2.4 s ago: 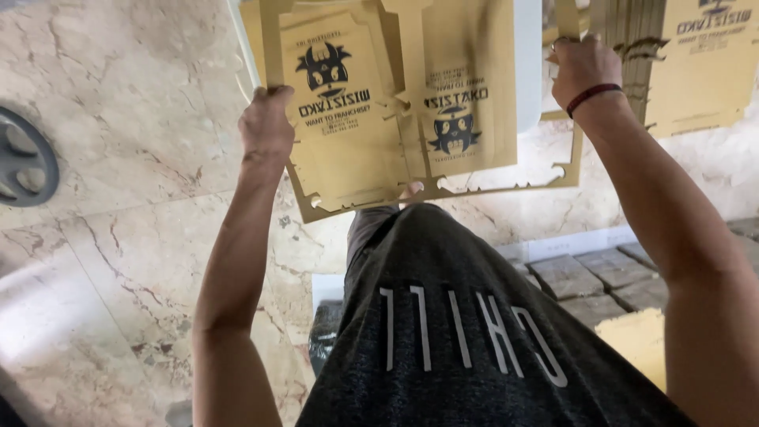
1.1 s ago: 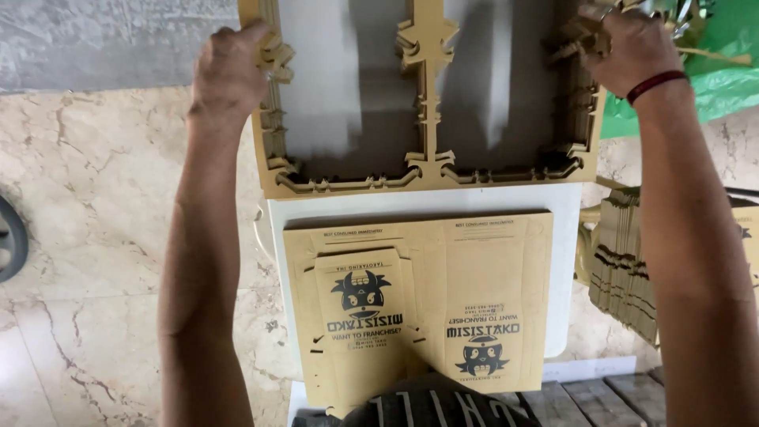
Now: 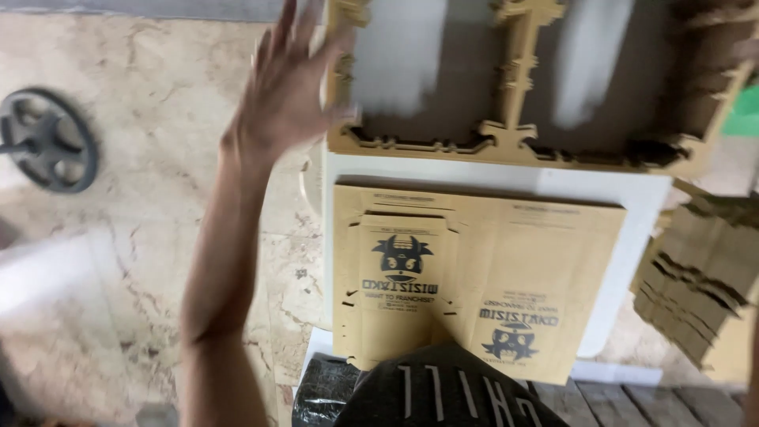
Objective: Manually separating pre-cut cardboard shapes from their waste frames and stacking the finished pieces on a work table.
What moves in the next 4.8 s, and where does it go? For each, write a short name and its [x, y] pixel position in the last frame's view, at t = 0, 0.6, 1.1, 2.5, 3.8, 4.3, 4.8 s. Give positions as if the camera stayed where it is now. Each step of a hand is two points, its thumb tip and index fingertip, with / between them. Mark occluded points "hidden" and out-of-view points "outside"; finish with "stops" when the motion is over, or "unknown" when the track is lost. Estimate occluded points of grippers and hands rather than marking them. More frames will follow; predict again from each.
cardboard waste frame with two openings: [525, 14] [512, 38] [511, 20] outside outside outside outside
left hand: [357, 114]/[355, 27] [349, 165]/[355, 145] [292, 114]/[268, 63] [325, 11]/outside outside outside outside
right hand: [650, 93]/[676, 52] [616, 178]/[622, 159] [601, 190]/[618, 158] [700, 18]/outside [699, 16]/outside [703, 2]/outside [710, 15]/outside

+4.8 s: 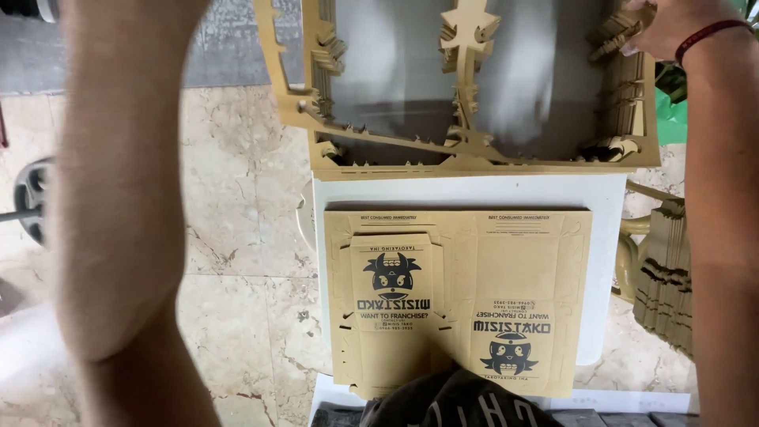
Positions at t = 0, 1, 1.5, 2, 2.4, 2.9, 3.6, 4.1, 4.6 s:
cardboard waste frame with two openings: [468, 26] [471, 46] [469, 56] [463, 64] stops
small bunch of printed box blanks: [395, 312] [395, 312] [395, 312] [395, 312] [395, 312] [395, 312] [395, 312] [394, 328] [395, 323]
left hand: [282, 44]/outside [299, 70]/[319, 36] [324, 90]/[312, 76] [326, 208]/[327, 169] [320, 189]/[334, 168] [323, 190]/[336, 191] [301, 223]/[261, 171] [374, 363]/[333, 339] [368, 357]/[335, 334]

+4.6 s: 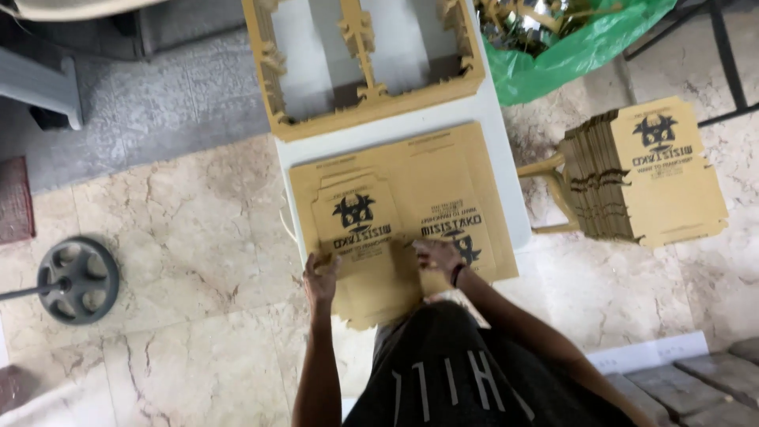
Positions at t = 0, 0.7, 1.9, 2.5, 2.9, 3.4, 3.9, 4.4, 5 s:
small bunch of printed box blanks: [366, 247] [387, 253] [390, 251] [390, 251] [390, 251] [417, 262] [418, 262] [415, 262] [445, 228]
left hand: [341, 256]/[314, 253] [373, 281]/[351, 263] [312, 128]/[311, 118] [325, 126]/[307, 82] [386, 256]/[348, 255] [400, 286]/[396, 269] [390, 286]/[374, 277] [398, 302]/[383, 297] [414, 207]/[403, 180]
right hand: [433, 236]/[422, 244] [440, 257]/[445, 258] [470, 84]/[470, 76] [487, 79]/[489, 49] [462, 249]/[459, 231] [472, 256]/[475, 262] [471, 292]/[501, 301] [454, 277]/[458, 278] [500, 240]/[510, 238]

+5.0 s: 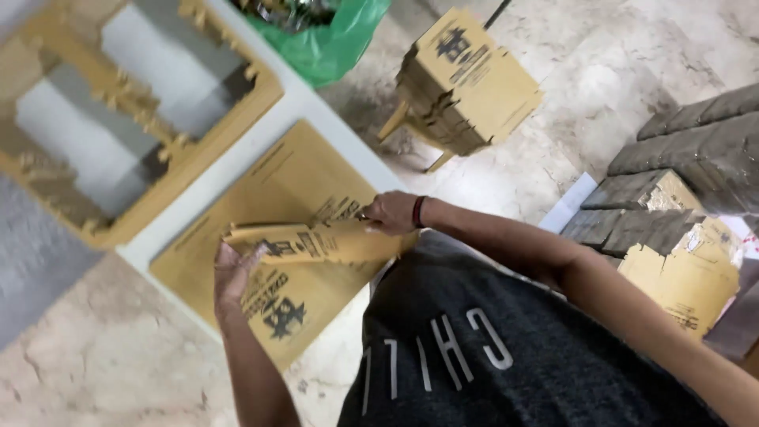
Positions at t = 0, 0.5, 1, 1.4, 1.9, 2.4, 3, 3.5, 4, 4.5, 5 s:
small bunch of printed box blanks: [318, 243] [472, 121] [477, 68] [467, 72] [475, 76] stops
left hand: [272, 247]/[249, 227] [423, 89]/[419, 69] [447, 39]/[421, 8] [433, 37]/[427, 36] [382, 139]/[373, 120] [238, 330]/[223, 332] [236, 329]/[211, 325] [244, 338]/[211, 330] [243, 342]/[210, 332] [251, 340]/[217, 328] [250, 339]/[217, 328]
right hand: [364, 229]/[374, 220] [525, 121]/[524, 115] [525, 85]/[539, 69] [518, 89]/[524, 81] [504, 117]/[501, 128] [382, 228]/[390, 214] [374, 226]/[384, 222] [378, 226]/[386, 219] [381, 221]/[392, 209] [380, 219]/[386, 212] [387, 213]/[391, 214]

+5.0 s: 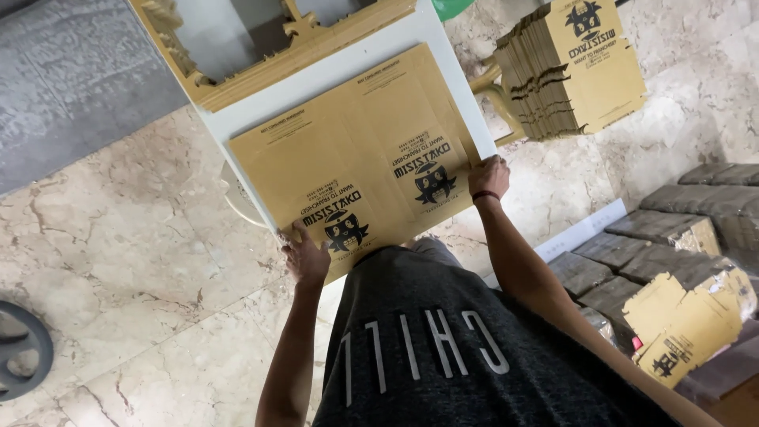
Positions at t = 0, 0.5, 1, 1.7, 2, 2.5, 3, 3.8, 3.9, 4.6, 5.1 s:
pre-cut cardboard sheet with two logos: [361, 163] [363, 157] [366, 159] [366, 156] [365, 156] [364, 155] [358, 156] [370, 160] [370, 160] [366, 166] [366, 183]
left hand: [325, 243]/[295, 223] [324, 242]/[294, 223] [327, 242]/[297, 222] [327, 242]/[297, 221] [327, 242]/[297, 221] [327, 243]/[297, 222] [326, 242]/[296, 220] [324, 243]/[294, 221] [323, 243]/[294, 221] [306, 243]/[280, 229] [377, 225]/[349, 200]
right hand: [480, 165]/[484, 167] [473, 163]/[486, 159] [471, 167]/[486, 164] [480, 160]/[489, 152] [469, 172]/[484, 172] [471, 178]/[479, 176] [469, 177]/[479, 173] [475, 175]/[486, 155] [474, 174]/[494, 152] [473, 190]/[474, 195] [489, 211]/[485, 214]

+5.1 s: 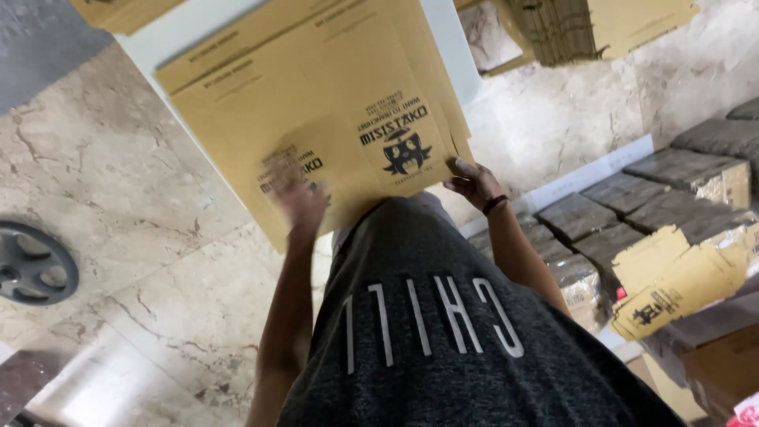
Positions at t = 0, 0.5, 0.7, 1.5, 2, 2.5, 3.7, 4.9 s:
pre-cut cardboard sheet with two logos: [323, 122] [333, 109] [335, 107] [325, 99] [329, 93] [325, 89] [326, 99] [319, 100]
left hand: [320, 175]/[285, 148] [434, 159]/[430, 99] [422, 152]/[432, 99] [425, 111]/[415, 45] [420, 71]/[414, 36] [432, 64]/[383, 8] [415, 86]/[412, 41] outside
right hand: [455, 159]/[453, 162] [444, 157]/[442, 180] [441, 156]/[440, 180] [444, 94]/[440, 116] [433, 75]/[433, 94] [432, 75]/[431, 98] [418, 32]/[429, 56] outside

